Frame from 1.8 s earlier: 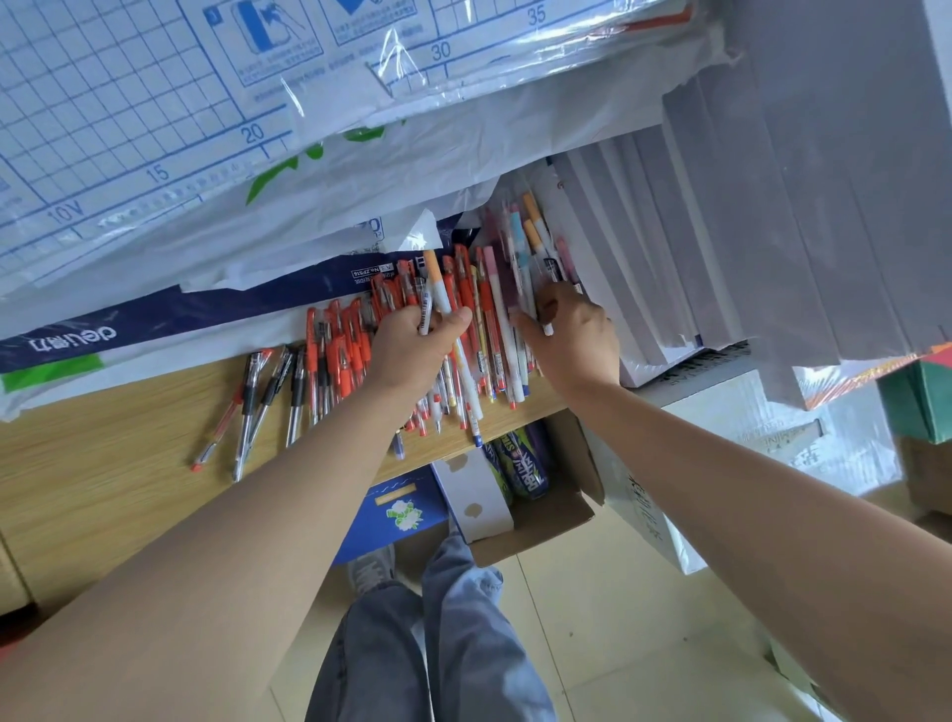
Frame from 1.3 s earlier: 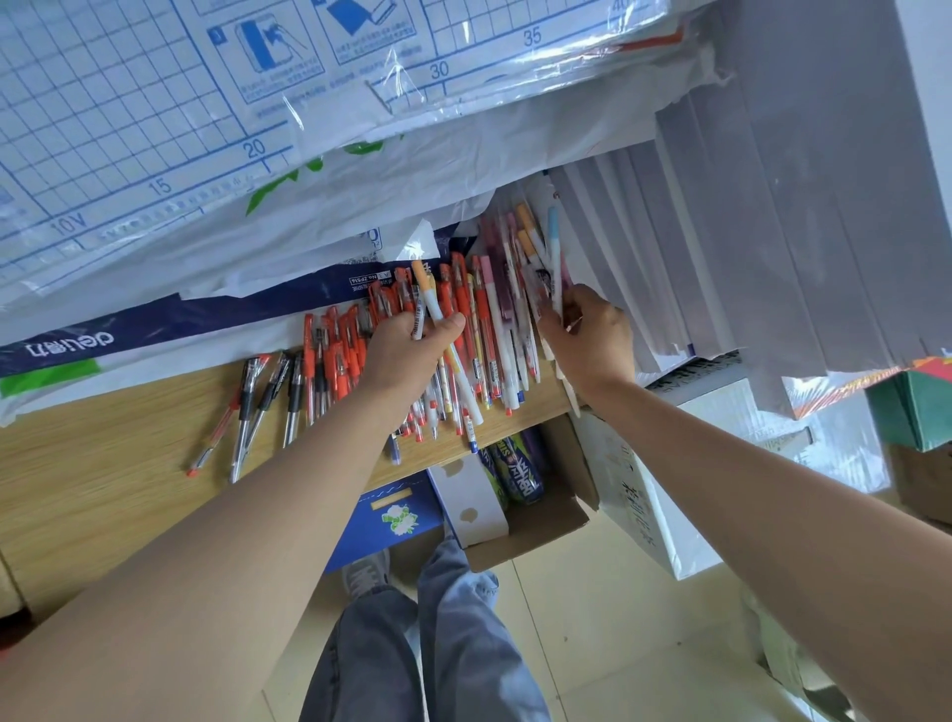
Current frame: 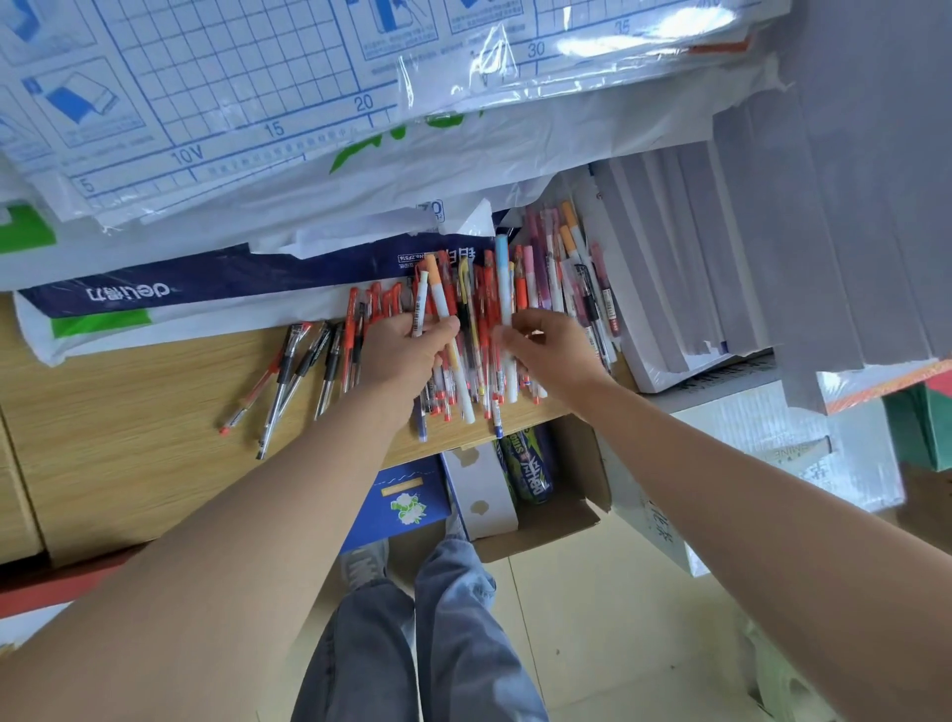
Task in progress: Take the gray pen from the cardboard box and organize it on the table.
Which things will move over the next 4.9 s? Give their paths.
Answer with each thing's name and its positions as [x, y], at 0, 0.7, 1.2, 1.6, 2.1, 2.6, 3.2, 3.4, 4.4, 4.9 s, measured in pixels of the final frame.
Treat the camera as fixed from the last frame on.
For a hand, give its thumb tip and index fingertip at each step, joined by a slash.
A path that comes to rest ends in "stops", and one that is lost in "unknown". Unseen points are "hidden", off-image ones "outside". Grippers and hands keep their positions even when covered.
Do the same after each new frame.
thin white pen: [418, 316] [429, 312] [447, 304] [444, 297] [446, 295] [426, 304] [261, 386] [144, 422] outside outside
orange-capped white pen: [449, 336] [455, 337] [471, 331] [471, 324] [471, 323] [460, 332] [320, 403] [213, 434] outside outside
pair of orange-capped white pens: [586, 283] [586, 283] [575, 261] [570, 246] [567, 224] [513, 234] [375, 399] [259, 446] outside outside
left hand: [455, 318]/[451, 329] [463, 320]/[458, 333] [484, 305]/[460, 312] [479, 305]/[475, 316] [480, 300]/[476, 311] [465, 311]/[461, 320] [320, 384]/[310, 389] [207, 412]/[194, 422] outside outside
right hand: [493, 328]/[499, 343] [504, 310]/[518, 292] [569, 239]/[580, 226] [564, 234]/[582, 235] [556, 211]/[567, 216] [504, 226]/[503, 217] [342, 349]/[345, 344] [218, 400]/[229, 391] outside outside

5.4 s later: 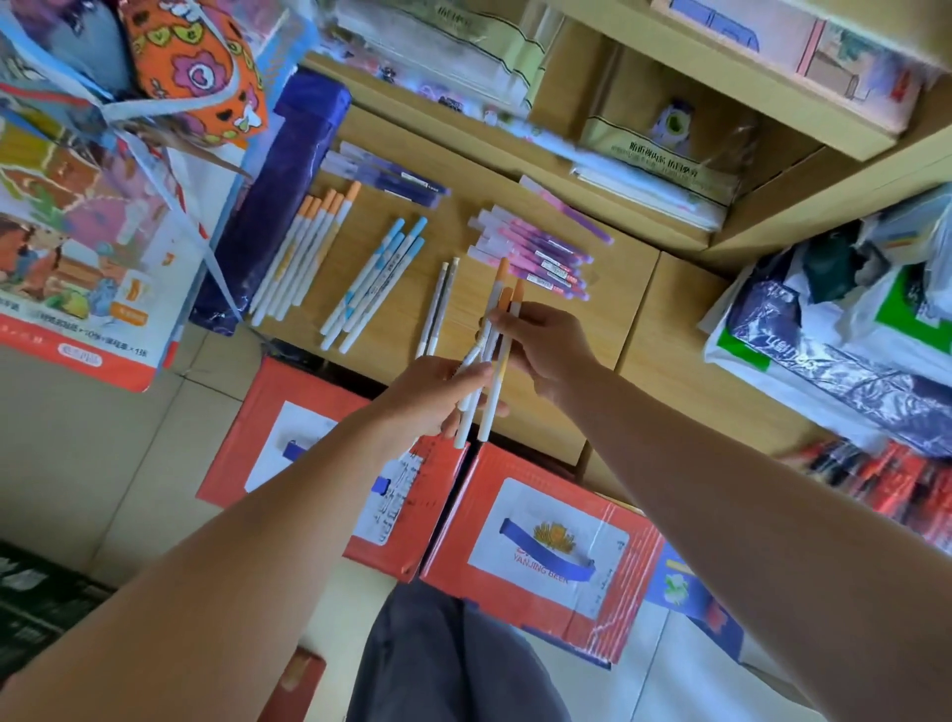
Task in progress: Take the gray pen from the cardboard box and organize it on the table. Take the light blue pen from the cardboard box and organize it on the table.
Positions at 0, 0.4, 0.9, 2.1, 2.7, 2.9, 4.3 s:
thin white pen: [469, 360] [391, 354] [212, 269] [330, 257] [474, 334] [493, 348] [553, 366]
orange-capped white pen: [489, 320] [428, 295] [319, 256] [291, 236] [291, 236] [291, 236] hidden
pair of orange-capped white pens: [488, 365] [434, 339] [338, 269] [313, 248] [313, 248] [313, 248] hidden
left hand: [491, 361]/[493, 388] [428, 347]/[445, 379] [250, 293]/[260, 297] [347, 270]/[343, 286] [426, 341]/[450, 305] [424, 343]/[450, 311] [714, 497]/[731, 453]
right hand: [489, 318]/[491, 316] [428, 304]/[423, 311] [316, 241]/[320, 253] [348, 241]/[347, 244] [496, 313]/[498, 306] [504, 320]/[516, 314] [815, 505]/[808, 489]

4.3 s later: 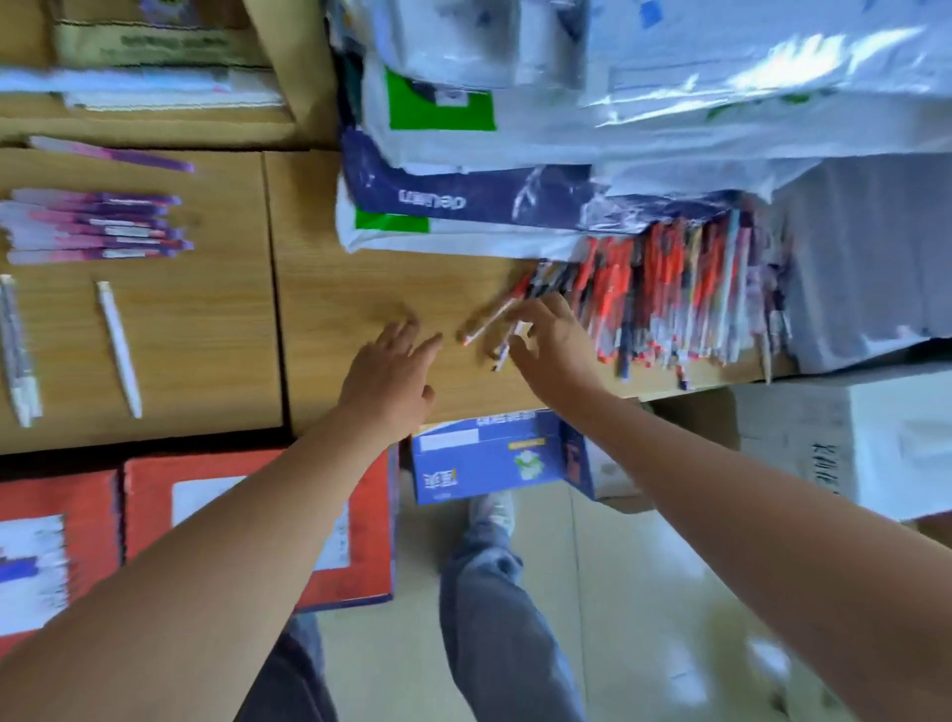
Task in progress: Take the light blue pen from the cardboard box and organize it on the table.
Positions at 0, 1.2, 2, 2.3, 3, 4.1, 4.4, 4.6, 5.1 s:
light blue capped pen: [726, 283] [726, 283] [731, 272] [754, 265] [718, 292] [283, 346] [63, 365] outside outside
left hand: [429, 384]/[437, 331] [584, 317]/[594, 297] [692, 320]/[700, 292] [761, 273]/[735, 293] [704, 286]/[702, 301] [248, 389]/[260, 405] outside outside outside
right hand: [516, 343]/[504, 331] [701, 333]/[690, 324] [710, 308]/[731, 323] [734, 330]/[750, 329] [785, 268]/[785, 275] [295, 351]/[297, 364] [105, 367]/[113, 358] [2, 362]/[18, 344] outside

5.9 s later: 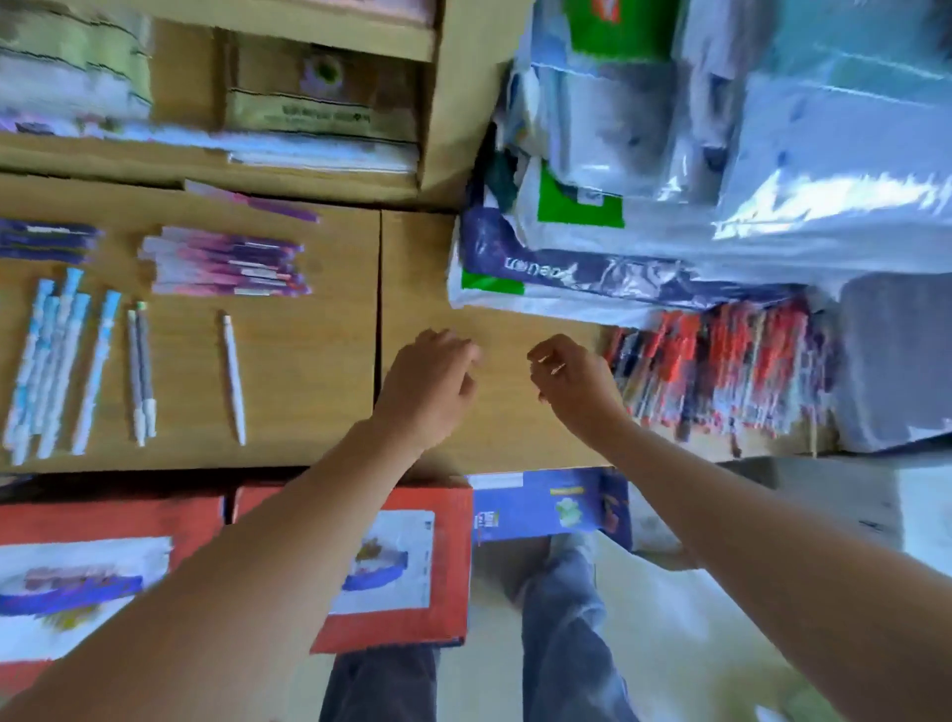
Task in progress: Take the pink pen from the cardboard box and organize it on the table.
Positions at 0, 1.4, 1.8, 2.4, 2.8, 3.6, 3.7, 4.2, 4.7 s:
transparent-capped blue-violet pen: hidden hidden hidden [751, 360] [751, 360] [759, 349] [761, 339] [775, 355] [759, 351]
yellow pen with black grip: [812, 353] [812, 353] [793, 354] [848, 346] stops
left hand: [460, 373]/[475, 360] [715, 397]/[721, 369] [708, 388]/[719, 364] [741, 373]/[759, 348] [739, 354]/[735, 341] [782, 321]/[752, 327] [782, 315]/[758, 323] [793, 324]/[794, 351] [783, 351]/[774, 356]
right hand: [539, 367]/[529, 361] [761, 385]/[766, 384] [737, 374]/[752, 373] [778, 367]/[792, 386] [780, 368]/[794, 369] [824, 344]/[828, 346] [812, 339]/[815, 345] [797, 404]/[801, 409] [837, 371]/[844, 369]

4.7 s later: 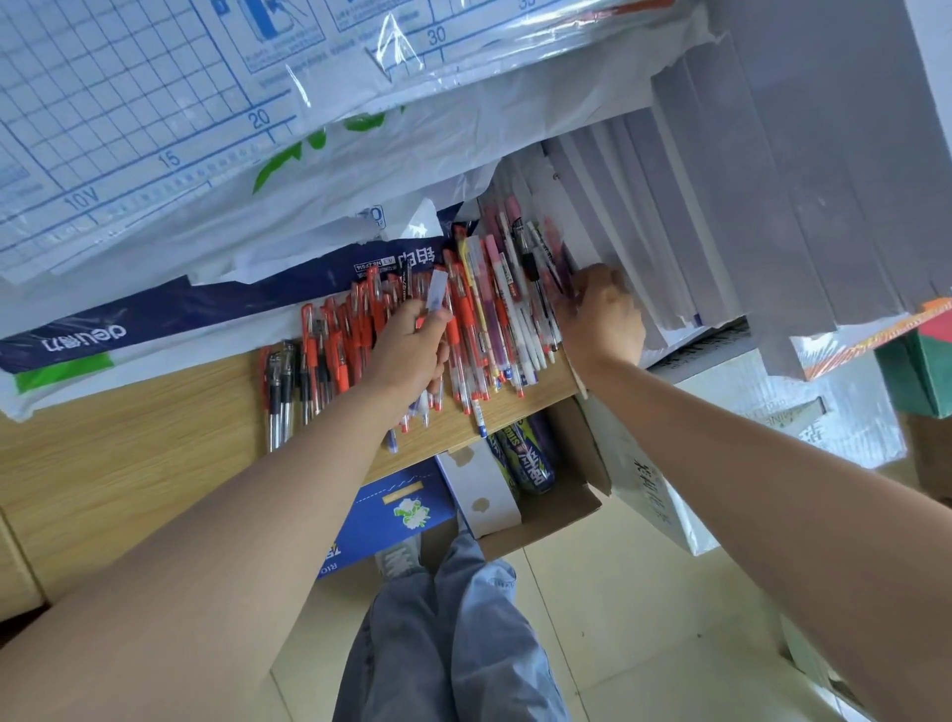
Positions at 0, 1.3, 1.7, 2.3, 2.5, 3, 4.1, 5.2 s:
translucent pink pen: [556, 262] [527, 257] [523, 264] [496, 304] [477, 341] [209, 464] outside outside
transparent-capped blue-violet pen: [428, 316] [414, 307] [412, 306] [420, 297] [400, 304] [60, 442] outside outside
left hand: [444, 310]/[454, 312] [426, 308]/[432, 313] [426, 304]/[430, 310] [456, 292]/[459, 311] [445, 298]/[445, 320] [141, 400]/[158, 435] outside outside
right hand: [564, 289]/[581, 280] [519, 277]/[535, 281] [500, 291]/[534, 296] [519, 354]/[519, 345] [482, 389]/[475, 371] [217, 506]/[233, 504] outside outside

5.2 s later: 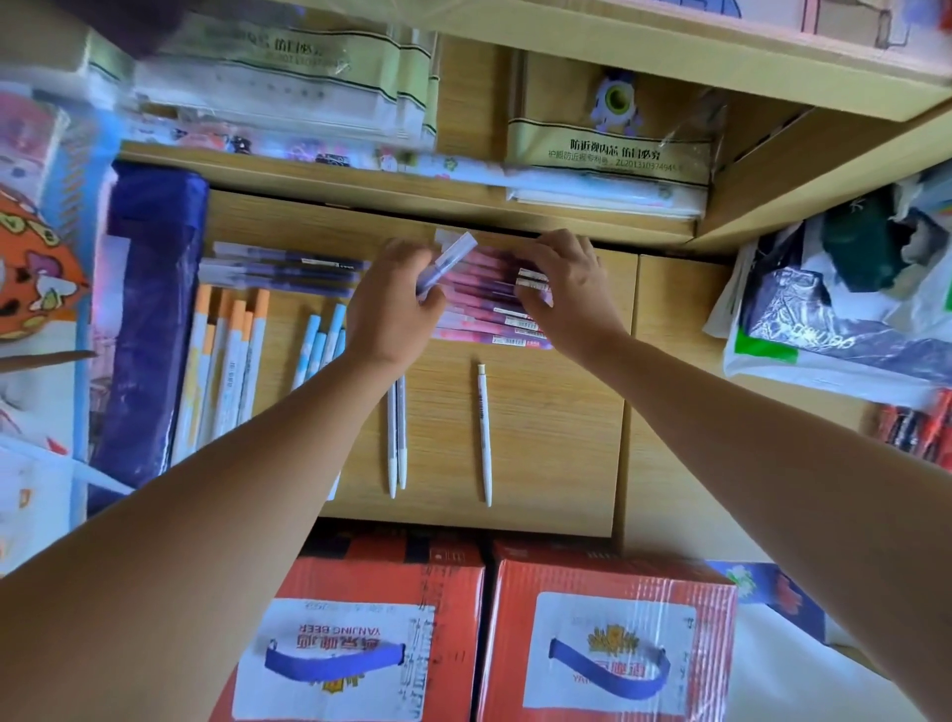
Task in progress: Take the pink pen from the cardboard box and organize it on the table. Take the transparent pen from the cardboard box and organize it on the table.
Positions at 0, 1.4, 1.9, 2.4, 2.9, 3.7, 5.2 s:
transparent-capped blue-violet pen: [431, 275] [307, 262] [277, 253] [281, 251] hidden hidden hidden
left hand: [429, 284]/[423, 286] [311, 255]/[329, 264] [258, 334]/[257, 304] [387, 320]/[406, 310] [790, 487]/[804, 459] [923, 505]/[924, 460] [926, 472]/[925, 458]
right hand: [523, 289]/[516, 249] [369, 292]/[355, 275] [341, 256]/[332, 250] [457, 308]/[431, 300] [893, 509]/[872, 478] outside outside

